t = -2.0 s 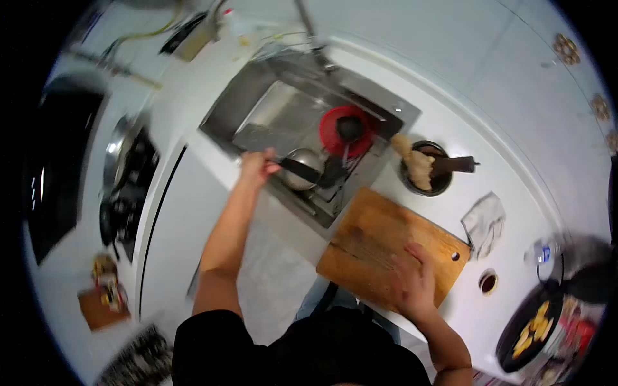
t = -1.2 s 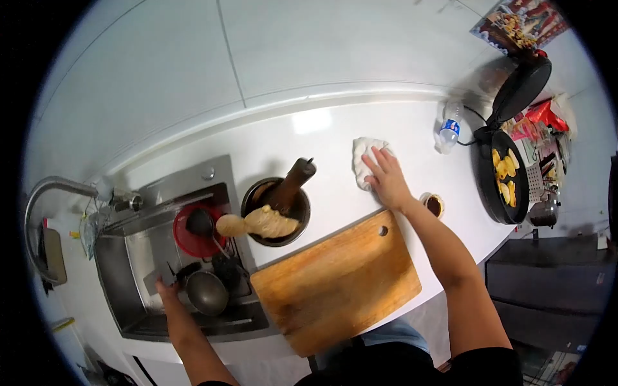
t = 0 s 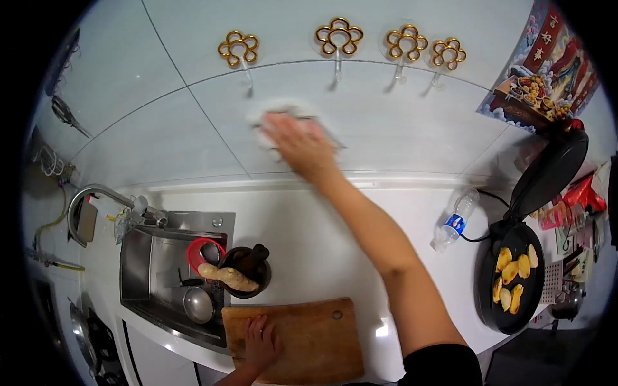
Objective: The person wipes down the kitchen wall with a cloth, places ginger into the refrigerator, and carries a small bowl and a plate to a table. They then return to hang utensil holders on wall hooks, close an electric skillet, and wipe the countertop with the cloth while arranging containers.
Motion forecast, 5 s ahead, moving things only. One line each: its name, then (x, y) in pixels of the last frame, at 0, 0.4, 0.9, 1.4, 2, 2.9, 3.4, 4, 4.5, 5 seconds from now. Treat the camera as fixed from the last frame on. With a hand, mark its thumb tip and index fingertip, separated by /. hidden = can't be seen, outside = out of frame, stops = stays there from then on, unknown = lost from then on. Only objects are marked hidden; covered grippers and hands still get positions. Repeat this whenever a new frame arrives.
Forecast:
white cleaning cloth: (290, 125) (363, 86) (319, 132) (280, 110) (272, 77) (216, 119) (203, 140) outside outside (464, 9)
right hand: (288, 142)/(274, 122) (338, 104)/(354, 76) (317, 137)/(326, 112) (287, 120)/(284, 92) (276, 90)/(270, 56) (228, 130)/(214, 110) (210, 150)/(182, 141) outside (190, 42)/(157, 28) outside

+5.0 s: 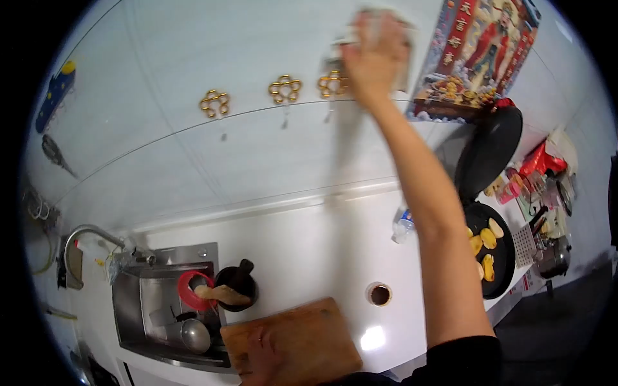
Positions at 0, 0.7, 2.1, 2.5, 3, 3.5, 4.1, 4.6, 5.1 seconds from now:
white cleaning cloth: (377, 48) (387, 101) (366, 134) (369, 130) (378, 111) (342, 127) (311, 165) (298, 168) (381, 169)
right hand: (340, 49)/(355, 17) (368, 101)/(388, 82) (363, 140)/(365, 115) (367, 137)/(367, 115) (371, 122)/(375, 98) (327, 140)/(335, 114) (292, 171)/(297, 150) (281, 176)/(271, 161) (394, 155)/(406, 155)

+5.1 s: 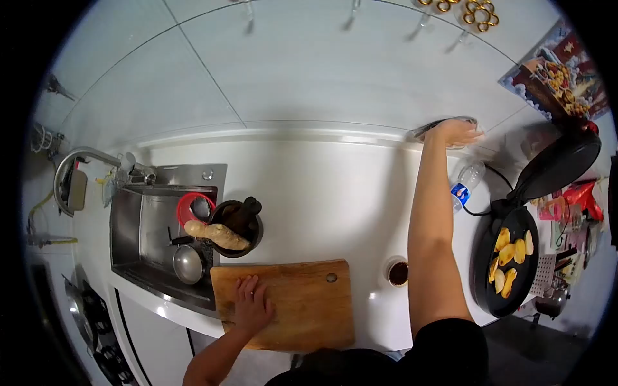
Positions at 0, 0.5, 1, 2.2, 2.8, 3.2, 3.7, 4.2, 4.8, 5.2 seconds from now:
white cleaning cloth: (446, 128) (310, 114) (440, 137) (316, 102) (388, 120) (256, 115) (291, 120) (400, 145) (364, 117) (337, 133)
right hand: (467, 119)/(479, 124) (334, 100)/(362, 115) (460, 126)/(465, 130) (307, 116)/(284, 106) (387, 129)/(369, 125) (258, 130)/(239, 129) (276, 140)/(270, 134) (394, 150)/(388, 138) (372, 119)/(379, 108) (327, 124)/(323, 117)

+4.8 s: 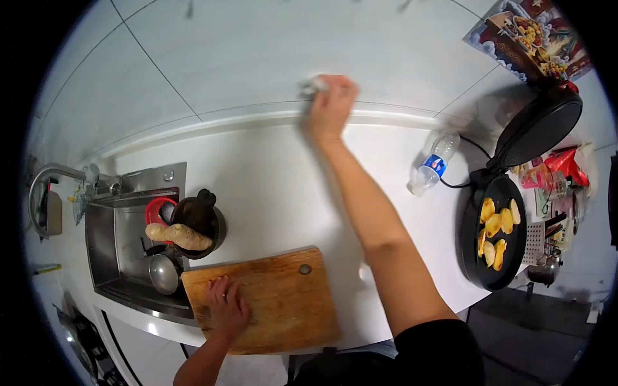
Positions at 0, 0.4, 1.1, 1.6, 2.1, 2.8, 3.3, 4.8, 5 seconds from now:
white cleaning cloth: (321, 89) (295, 110) (394, 139) (386, 133) (203, 154) (351, 141) (312, 145) (358, 146) (368, 134)
large ginger root: (180, 235) (180, 235) (180, 235) (180, 235) (180, 235) (180, 235) (173, 239) (453, 258) (453, 258)
dark mortar with wooden pestle: (197, 227) (197, 227) (197, 227) (197, 227) (197, 227) (197, 228) (195, 233) (445, 266) (445, 266)
left hand: (240, 300)/(235, 284) (239, 301)/(235, 285) (240, 301)/(234, 285) (239, 300)/(234, 286) (239, 301)/(233, 288) (198, 250)/(184, 233) (192, 261)/(178, 228) (363, 295)/(369, 263) (235, 303)/(224, 288)
right hand: (329, 90)/(335, 77) (283, 102)/(278, 95) (409, 123)/(426, 120) (388, 121)/(398, 113) (193, 141)/(190, 132) (340, 155)/(349, 131) (285, 156)/(294, 142) (352, 138)/(360, 140) (359, 135)/(381, 125)

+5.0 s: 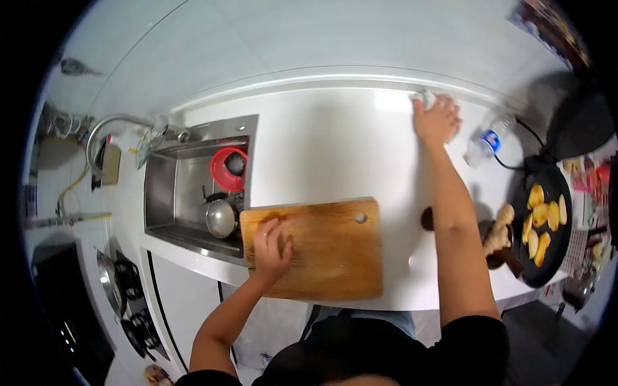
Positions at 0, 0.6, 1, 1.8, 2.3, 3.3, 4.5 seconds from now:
white cleaning cloth: (432, 104) (249, 119) (380, 108) (267, 166) (267, 166) (267, 166) hidden
large ginger root: (498, 232) (498, 232) (498, 232) (498, 232) (572, 247) (519, 338) outside
left hand: (290, 242)/(283, 224) (270, 243)/(258, 225) (266, 245)/(256, 230) (259, 250)/(254, 238) (382, 288)/(382, 276) (500, 253)/(498, 242) outside
right hand: (423, 102)/(443, 96) (240, 124)/(235, 113) (362, 120)/(367, 106) (437, 214)/(455, 198) (556, 253)/(566, 241) (524, 345)/(526, 329) outside

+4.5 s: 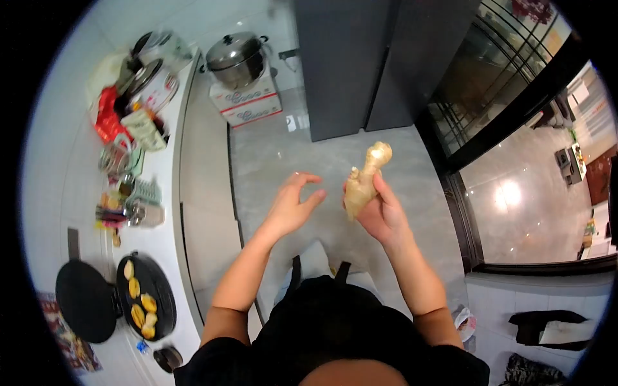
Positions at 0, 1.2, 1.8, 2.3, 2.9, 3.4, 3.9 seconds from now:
large ginger root: (364, 181) (451, 47) (396, 27) outside outside (332, 67) (333, 62)
dark gray refrigerator door: (340, 63) outside (343, 23) (286, 14) (293, 31) (312, 27) (314, 28)
left hand: (318, 192)/(318, 181) (392, 28)/(390, 25) (344, 32)/(331, 35) (273, 41)/(265, 45) (266, 45)/(262, 51) (285, 32)/(287, 39) (291, 33)/(292, 41)
right hand: (381, 174)/(358, 170) (455, 43)/(444, 42) (401, 21)/(391, 24) outside outside (334, 62)/(324, 65) (323, 50)/(317, 52)

